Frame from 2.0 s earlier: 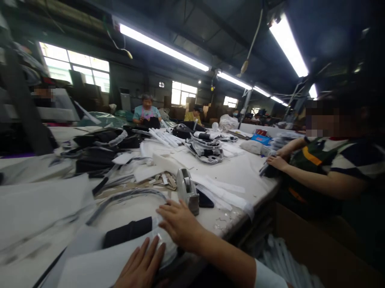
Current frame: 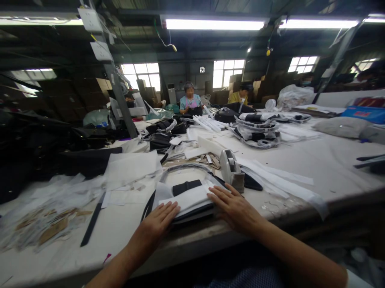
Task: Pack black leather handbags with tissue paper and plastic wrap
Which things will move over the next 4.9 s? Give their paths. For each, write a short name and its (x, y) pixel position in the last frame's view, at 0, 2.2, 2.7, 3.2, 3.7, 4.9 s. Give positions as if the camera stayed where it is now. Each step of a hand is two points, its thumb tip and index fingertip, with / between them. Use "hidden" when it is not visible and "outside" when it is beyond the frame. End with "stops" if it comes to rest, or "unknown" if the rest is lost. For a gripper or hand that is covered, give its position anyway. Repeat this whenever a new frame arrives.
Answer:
black leather handbag with white padding: (185, 199) (189, 195) (189, 195) (187, 202) (190, 196) (167, 181)
translucent white wrapping strip: hidden (275, 182) (275, 178) (252, 232) (209, 245) (177, 213)
right hand: (217, 211)/(204, 196) (264, 163)/(265, 161) (272, 164)/(271, 162) (241, 219)/(234, 204) (205, 238)/(204, 217) (184, 218)/(178, 198)

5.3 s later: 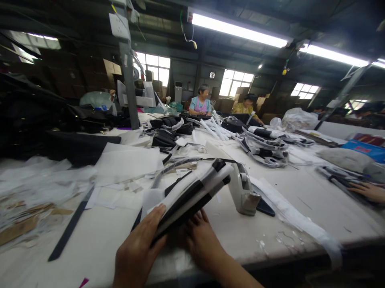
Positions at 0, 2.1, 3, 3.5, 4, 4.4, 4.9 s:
black leather handbag with white padding: (183, 198) (190, 210) (190, 210) (190, 210) (190, 210) (190, 210) (201, 215)
translucent white wrapping strip: (177, 254) (170, 181) (172, 175) (173, 200) (173, 210) (174, 213) (175, 217)
left hand: (161, 231)/(162, 209) (179, 240)/(190, 225) unknown
right hand: (181, 237)/(174, 218) (170, 187)/(172, 183) (167, 174)/(171, 178) (173, 194)/(171, 198) (177, 219)/(166, 221) (180, 224)/(171, 224) (187, 229)/(176, 228)

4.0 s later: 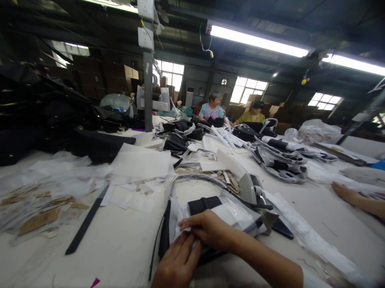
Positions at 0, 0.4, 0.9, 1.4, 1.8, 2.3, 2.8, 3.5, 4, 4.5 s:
black leather handbag with white padding: (208, 222) (208, 222) (215, 228) (217, 229) (217, 229) (220, 233) (220, 236) (208, 228) (196, 219) (199, 216)
translucent white wrapping strip: (183, 218) (185, 223) (186, 228) (189, 227) (190, 231) (190, 237) outside outside (188, 240) (186, 237)
left hand: (190, 255)/(201, 242) (190, 253)/(201, 240) (187, 262)/(191, 244) (193, 269)/(194, 254) (192, 269)/(196, 253) (190, 270)/(196, 255) (184, 269)/(196, 253) (177, 270)/(187, 249) (181, 267)/(178, 237) (179, 243)/(178, 220)
right hand: (189, 229)/(177, 230) (193, 235)/(183, 234) (199, 241)/(188, 239) (201, 264)/(192, 259) (209, 272)/(200, 261) outside/(205, 285) outside outside (192, 236)/(188, 242) (188, 229)/(191, 231)

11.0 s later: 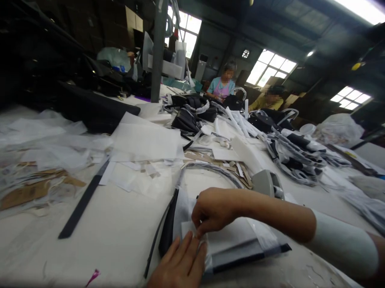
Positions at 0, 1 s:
right hand: (201, 237)/(200, 233) (189, 226)/(188, 220)

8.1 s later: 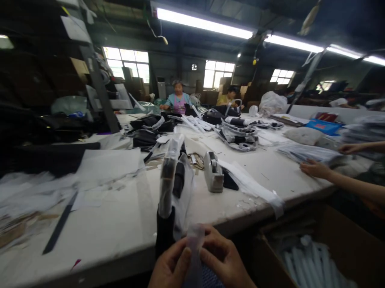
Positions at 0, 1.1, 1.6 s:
black leather handbag with white padding: (173, 196) (165, 210) (159, 215)
small translucent plastic sleeve: (194, 248) outside outside
left hand: (190, 249)/(197, 241) outside outside
right hand: (201, 253)/(196, 254) (143, 274)/(147, 271) (142, 281)/(144, 277)

